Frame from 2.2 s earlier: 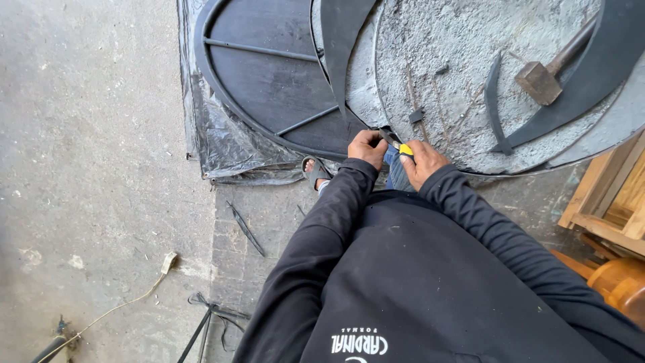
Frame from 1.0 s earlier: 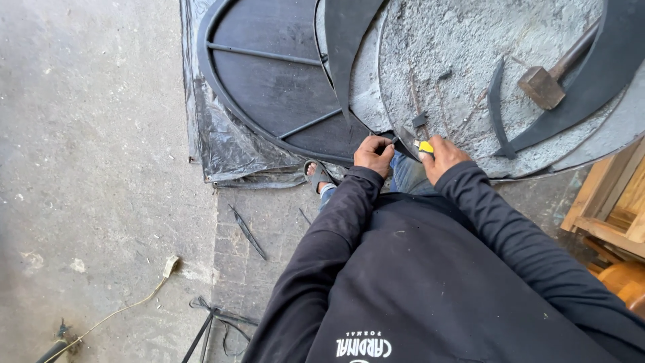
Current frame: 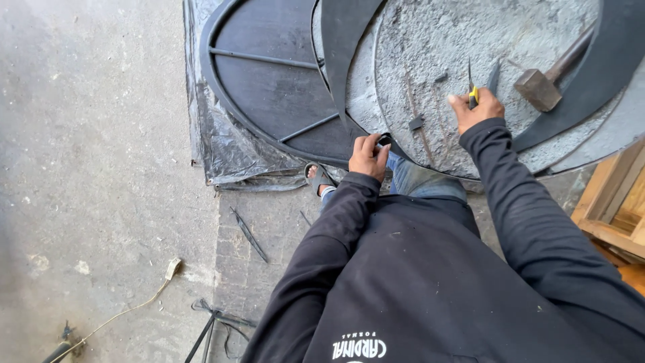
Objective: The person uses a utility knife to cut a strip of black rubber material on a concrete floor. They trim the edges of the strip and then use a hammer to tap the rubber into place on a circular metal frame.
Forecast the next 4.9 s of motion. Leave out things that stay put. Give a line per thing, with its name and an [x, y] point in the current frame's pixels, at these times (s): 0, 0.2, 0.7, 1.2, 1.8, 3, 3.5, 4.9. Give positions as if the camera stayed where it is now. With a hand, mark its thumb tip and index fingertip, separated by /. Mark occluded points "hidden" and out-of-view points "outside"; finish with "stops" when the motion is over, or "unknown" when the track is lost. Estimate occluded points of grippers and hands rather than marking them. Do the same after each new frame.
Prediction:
yellow and black utility knife: [474, 96] [479, 106] [484, 112] [484, 112] [484, 112] [471, 105] [491, 105] [327, 226]
small black rubber piece: [415, 124] [415, 124] [415, 124] [415, 124] hidden [340, 170] [346, 170] [308, 186]
left hand: [386, 146]/[381, 137] [382, 157]/[384, 136] [388, 155]/[385, 135] [376, 164]/[382, 139] [365, 171]/[369, 144] [341, 176]/[337, 167] [342, 175]/[341, 168] [309, 191]/[305, 183]
right hand: [452, 99]/[466, 103] [465, 118]/[483, 101] [407, 149]/[399, 132] [405, 160]/[393, 137] [415, 124]/[408, 109] [460, 123]/[474, 105] [493, 121]/[495, 118] [334, 213]/[319, 191]

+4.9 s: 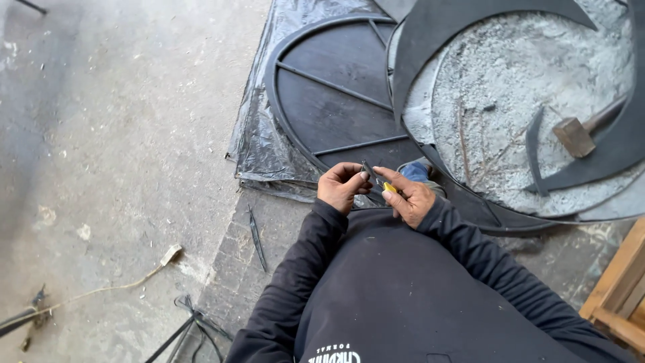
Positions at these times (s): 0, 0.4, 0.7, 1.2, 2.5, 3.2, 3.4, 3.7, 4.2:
yellow and black utility knife: [389, 188] [426, 190] [444, 190] [457, 197] [451, 206] [453, 210] [454, 209] [461, 215] [453, 194]
small black rubber piece: [366, 169] [400, 171] [413, 171] [426, 171] [421, 169] [427, 170] [419, 171] [419, 174] [413, 168]
left hand: [365, 173]/[362, 168] [398, 173]/[397, 169] [411, 174]/[411, 170] [424, 172]/[423, 169] [415, 169]/[417, 169] [423, 173]/[423, 173] [415, 174]/[413, 172] [415, 177]/[414, 175] [410, 173]/[407, 172]
right hand: [388, 192]/[378, 171] [417, 197]/[413, 173] [429, 196]/[426, 174] [443, 191]/[437, 174] [432, 185]/[427, 174] [433, 182]/[429, 173] [431, 186]/[427, 173] [434, 191]/[429, 173] [421, 184]/[423, 165]

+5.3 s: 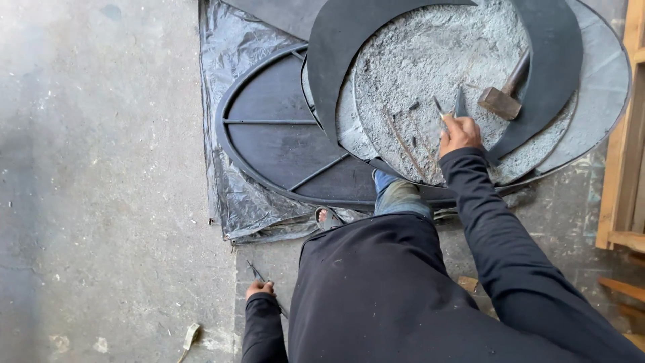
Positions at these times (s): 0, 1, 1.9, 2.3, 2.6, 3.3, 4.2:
left hand: [272, 280]/[270, 282] [273, 282]/[273, 285] [273, 273]/[273, 275] [276, 273]/[276, 275] [275, 270]/[274, 272] [274, 275]/[274, 278] [283, 272]/[283, 275]
right hand: [442, 135]/[444, 120] [391, 149]/[391, 146] [377, 155]/[378, 152] [374, 165]/[374, 151] [378, 167]/[376, 154] [389, 142]/[387, 138] [379, 154]/[378, 150]

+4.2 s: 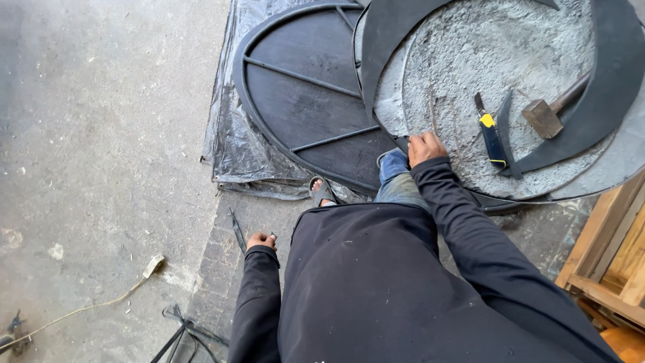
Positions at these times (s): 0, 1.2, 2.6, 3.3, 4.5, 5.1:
large black rubber crescent: [388, 30] [378, 18] [379, 61] [381, 63] [384, 53] [407, 38]
left hand: [273, 238]/[272, 241] [273, 240]/[272, 243] [348, 120]/[330, 100] [367, 133]/[346, 97] [381, 147]/[377, 97] [386, 154]/[379, 94]
right hand: [409, 144]/[410, 140] [395, 147]/[384, 132] [409, 186]/[407, 174] [406, 189]/[405, 183] [408, 184]/[406, 182] [400, 185]/[403, 179]

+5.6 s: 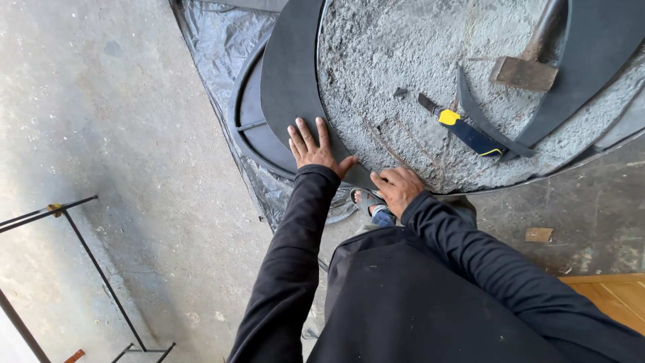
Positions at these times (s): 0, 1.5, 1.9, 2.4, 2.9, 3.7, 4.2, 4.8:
large black rubber crescent: [290, 76] [298, 111] [286, 123] [277, 94] [273, 83] [275, 98] [276, 79] [279, 66]
left hand: [356, 161]/[317, 118] [321, 144]/[292, 131] [308, 153]/[270, 144] [283, 98]/[250, 95] [277, 92]/[247, 87] [309, 126]/[277, 109] [336, 162]/[302, 123] [347, 157]/[300, 107]
right hand: [376, 190]/[370, 172] [356, 146]/[344, 127] [304, 90]/[294, 42] [295, 95]/[288, 48] [289, 46]/[297, 0] [283, 56]/[285, 9] [299, 45]/[290, 12] [445, 96]/[450, 76]

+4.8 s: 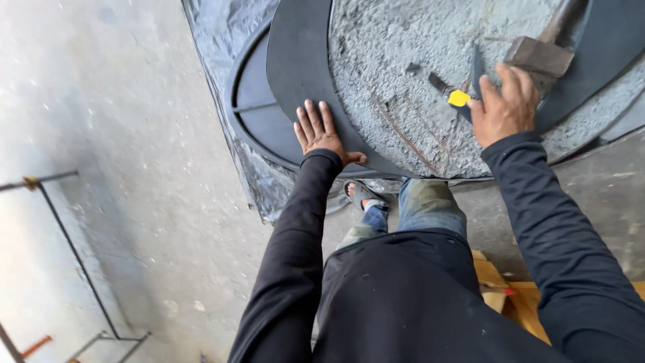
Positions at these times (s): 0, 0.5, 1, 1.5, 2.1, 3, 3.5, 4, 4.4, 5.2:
yellow and black utility knife: [466, 104] [470, 112] [408, 184] [393, 206] [431, 176] [453, 145] [453, 145] [453, 145] hidden hidden
small sledge hammer: [541, 51] [541, 51] [541, 51] [541, 51] [541, 51] [566, 55] [519, 42] [445, 22] [374, 122] [388, 117]
large black rubber crescent: [299, 61] [298, 42] [296, 51] [296, 46] [297, 57] [307, 69] [315, 77] [297, 73] [304, 74] [312, 70]
left hand: [364, 158]/[319, 104] [361, 155]/[322, 108] [365, 161]/[319, 107] [364, 162]/[318, 106] [369, 158]/[324, 106] [371, 154]/[329, 110] [377, 152]/[340, 106] [361, 150]/[329, 108] [361, 147]/[332, 105] [367, 147]/[339, 104]
right hand: [474, 103]/[481, 82] [460, 114]/[473, 104] [403, 193]/[413, 177] [386, 207]/[392, 187] [418, 171]/[431, 155] [571, 50]/[564, 35] unknown

